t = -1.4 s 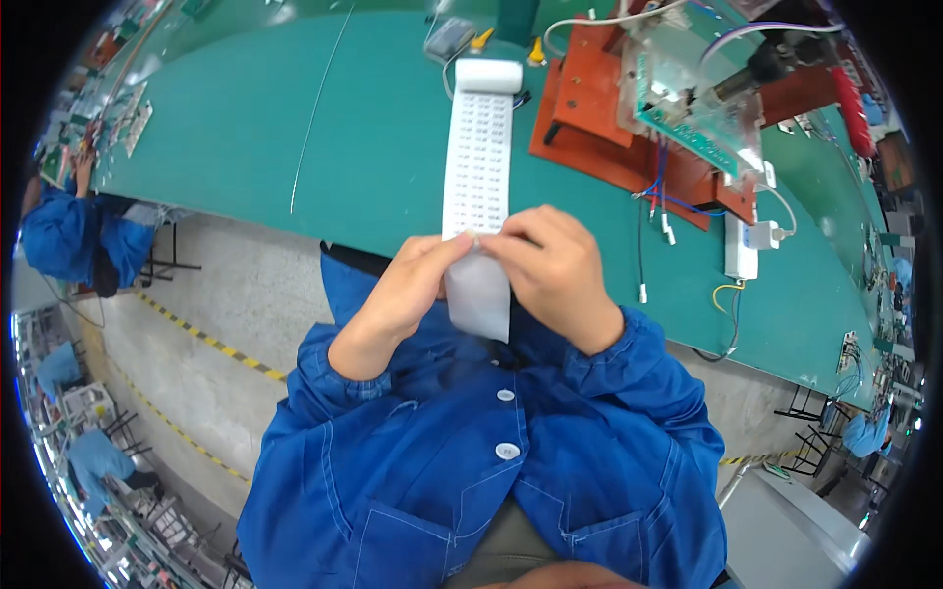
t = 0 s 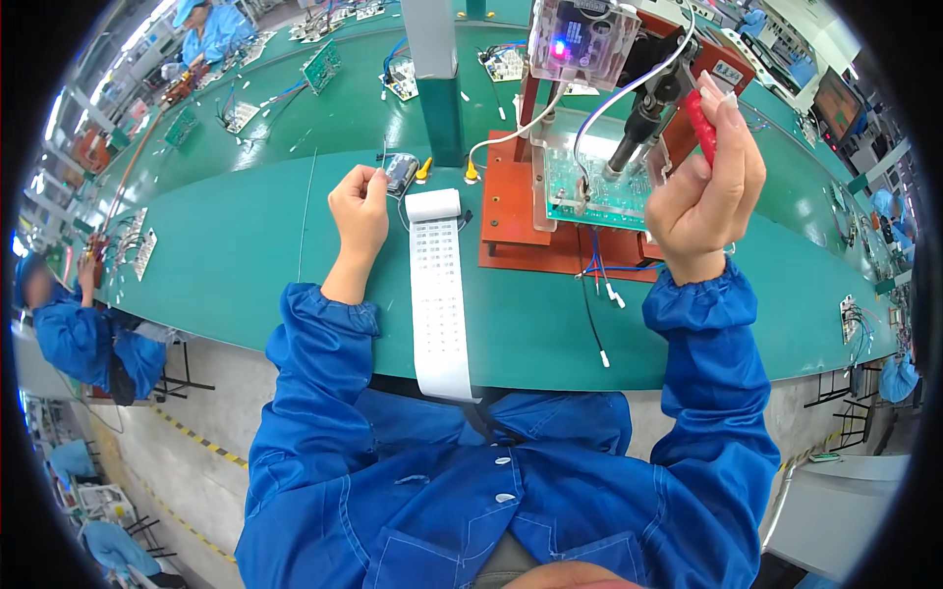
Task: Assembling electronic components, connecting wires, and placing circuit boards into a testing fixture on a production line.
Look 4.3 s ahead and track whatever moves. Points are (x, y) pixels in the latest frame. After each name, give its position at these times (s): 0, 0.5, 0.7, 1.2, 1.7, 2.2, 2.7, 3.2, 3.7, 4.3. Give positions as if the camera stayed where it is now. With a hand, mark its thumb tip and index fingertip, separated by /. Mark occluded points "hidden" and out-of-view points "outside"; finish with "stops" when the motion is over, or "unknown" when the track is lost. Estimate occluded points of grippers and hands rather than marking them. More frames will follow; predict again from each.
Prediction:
circuit board with colored wires: (597, 199) (597, 199) (597, 199) (619, 270) (568, 360) (568, 361) (565, 361) (568, 366) (749, 271) (631, 104)
red-handled test fixture lever: (703, 125) hidden hidden hidden hidden hidden hidden hidden hidden outside
left hand: (379, 171)/(384, 184) (369, 168)/(376, 179) (380, 160)/(384, 172) (479, 340)/(485, 306) (534, 407)/(556, 333) (530, 402)/(553, 327) (528, 400)/(553, 328) (532, 404)/(550, 330) (374, 330)/(363, 303) (355, 353)/(348, 328)
right hand: (697, 141)/(721, 99) outside (655, 238)/(646, 221) (674, 260)/(668, 210) (619, 327)/(618, 308) (601, 340)/(608, 333) (610, 332)/(618, 325) (599, 402)/(590, 338) (736, 326)/(765, 253) (650, 106)/(655, 91)

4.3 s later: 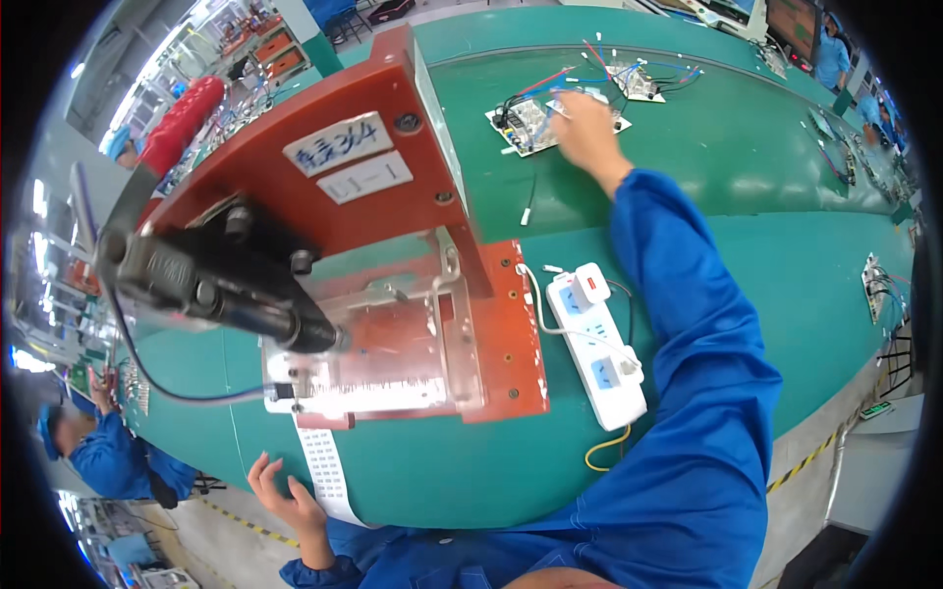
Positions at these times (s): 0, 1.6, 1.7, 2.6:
circuit board with colored wires: (601, 115) (497, 513) (490, 510) (439, 274)
left hand: (288, 485)/(278, 466) (402, 557)/(408, 548) (400, 564)/(399, 547) (256, 429)/(234, 408)
right hand: (552, 118)/(554, 94) (469, 545)/(435, 498) (461, 542)/(427, 500) (410, 351)/(398, 365)

